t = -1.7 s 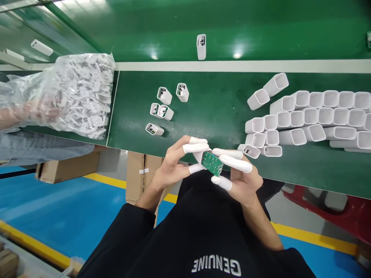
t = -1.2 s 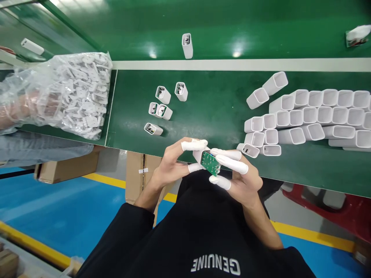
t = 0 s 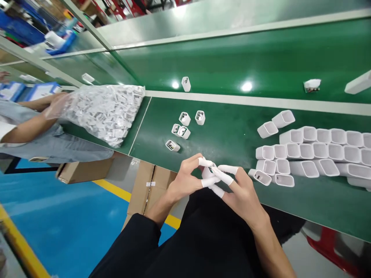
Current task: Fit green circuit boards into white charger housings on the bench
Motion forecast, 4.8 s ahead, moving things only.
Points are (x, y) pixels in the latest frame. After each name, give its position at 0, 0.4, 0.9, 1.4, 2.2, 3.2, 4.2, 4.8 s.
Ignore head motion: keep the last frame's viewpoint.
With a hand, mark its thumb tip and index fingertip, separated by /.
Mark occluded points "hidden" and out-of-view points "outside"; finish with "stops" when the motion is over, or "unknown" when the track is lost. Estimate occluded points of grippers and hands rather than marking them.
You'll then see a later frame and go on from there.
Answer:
white charger housing: (210, 173) (208, 169) (208, 165) (213, 160) (215, 164) (214, 159) (190, 144) (190, 144)
green circuit board: (312, 86) (312, 86) (312, 86) (312, 86) (312, 86) (312, 86) (312, 86) (192, 84)
left hand: (220, 181)/(214, 170) (208, 188)/(207, 163) (216, 178)/(205, 166) (214, 169)/(209, 158) (222, 171)/(213, 165) (208, 166)/(206, 155) (178, 147)/(170, 145) (178, 149)/(167, 143)
right hand: (213, 182)/(212, 167) (208, 178)/(209, 162) (209, 164)/(207, 160) (215, 159)/(211, 154) (215, 157)/(216, 161) (209, 165)/(215, 152) (196, 120)/(198, 113) (190, 86)/(193, 79)

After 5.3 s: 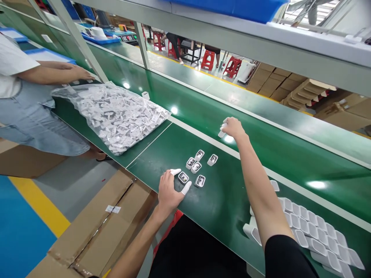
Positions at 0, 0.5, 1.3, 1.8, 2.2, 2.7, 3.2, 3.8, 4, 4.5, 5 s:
white charger housing: (223, 132) (221, 130) outside (223, 273) (221, 265) (229, 262) (233, 257) (236, 235) (237, 235) (239, 247) (243, 254)
green circuit board: hidden hidden outside (236, 266) (227, 272) (231, 273) (234, 268) (226, 234) (226, 233) (230, 246) (235, 254)
left hand: (187, 180)/(181, 172) (185, 180)/(177, 170) outside/(227, 264) unknown
right hand: (224, 129)/(224, 125) (221, 131)/(217, 124) outside outside/(258, 277) outside outside outside/(262, 264) (240, 259)/(257, 245) (237, 249)/(247, 242) (241, 261)/(249, 269) (244, 260)/(254, 268)

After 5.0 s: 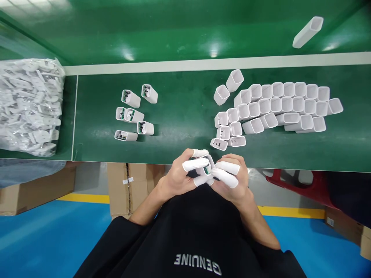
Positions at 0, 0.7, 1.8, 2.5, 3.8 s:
white charger housing: (206, 167) (204, 169) (201, 149) (197, 150) (194, 150)
left hand: (211, 175)/(209, 161) (207, 193)/(207, 152) (205, 162)/(198, 150) (198, 161)/(190, 143) (186, 152)/(189, 143)
right hand: (206, 171)/(208, 176) (201, 181)/(216, 166) (204, 153)/(204, 147) (199, 155)/(196, 139) (194, 153)/(189, 138)

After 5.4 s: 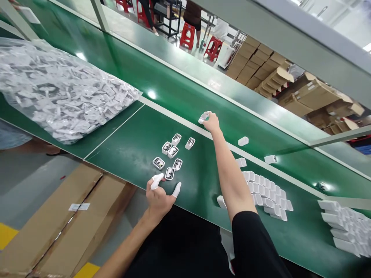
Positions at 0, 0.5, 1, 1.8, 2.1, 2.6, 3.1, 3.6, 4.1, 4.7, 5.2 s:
white charger housing: (205, 117) (227, 133) (230, 134) (222, 154) (222, 154) (222, 154) (222, 154) (223, 155) (256, 161) (315, 179) (309, 176)
white charger housing: (243, 141) (243, 141) (239, 133) (228, 157) (228, 157) (228, 157) (228, 157) (228, 157) (228, 157) hidden hidden
white charger housing with board: (270, 159) (270, 159) (263, 152) (254, 143) stops
green circuit board: (321, 186) (321, 186) (321, 186) (321, 186) (321, 186) (321, 186) (321, 186) (299, 161) outside (348, 198) (338, 192)
left hand: (177, 181)/(163, 174) (178, 183)/(166, 176) (176, 182)/(162, 179) (279, 243)/(296, 247) (277, 249)/(288, 247) outside/(333, 261) (224, 165)/(222, 148) (225, 160)/(222, 154) (253, 167)/(258, 156) (300, 181)/(340, 174) (295, 178)/(338, 175)
right hand: (201, 121)/(204, 114) (229, 135)/(229, 131) (235, 139)/(232, 134) (234, 144)/(237, 138) (238, 150)/(237, 145) (262, 152)/(262, 149) (288, 165)/(295, 167) (272, 158)/(274, 155) (329, 179)/(358, 167) (331, 201)/outside (314, 194)/outside

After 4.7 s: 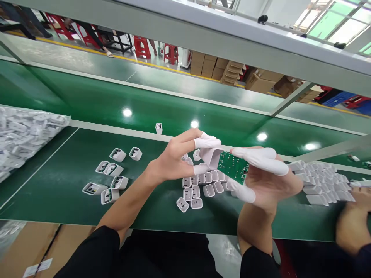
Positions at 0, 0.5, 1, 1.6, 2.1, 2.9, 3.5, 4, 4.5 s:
white charger housing: (211, 157) (207, 155) (208, 156) (209, 150) (207, 151) (219, 151) (217, 151) (215, 149) (210, 142)
green circuit board: (233, 167) (223, 165) (222, 163) (210, 148) hidden hidden hidden hidden hidden
left hand: (211, 162)/(223, 144) (207, 159)/(222, 145) (209, 160)/(220, 145) (214, 163)/(218, 137) (213, 163)/(216, 134) (225, 170)/(213, 149) (225, 162)/(215, 148) (225, 161)/(215, 151) (219, 150)/(207, 142)
right hand: (224, 176)/(252, 157) (215, 173)/(236, 157) (216, 172)/(238, 153) (211, 170)/(234, 141) (213, 157)/(210, 145) (231, 155)/(219, 144) (225, 146)/(221, 147) (220, 143)/(220, 147) (219, 138)/(209, 138)

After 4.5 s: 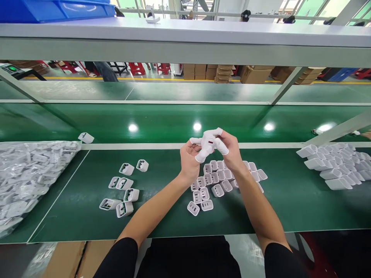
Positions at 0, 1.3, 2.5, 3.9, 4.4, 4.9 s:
white charger housing: (209, 143) (205, 140) (170, 133) (155, 136) stops
left hand: (215, 149)/(205, 143) (208, 143)/(201, 141) (175, 132)/(167, 132) unknown
right hand: (213, 138)/(205, 139) (209, 136)/(203, 134) (219, 128)/(209, 132) unknown

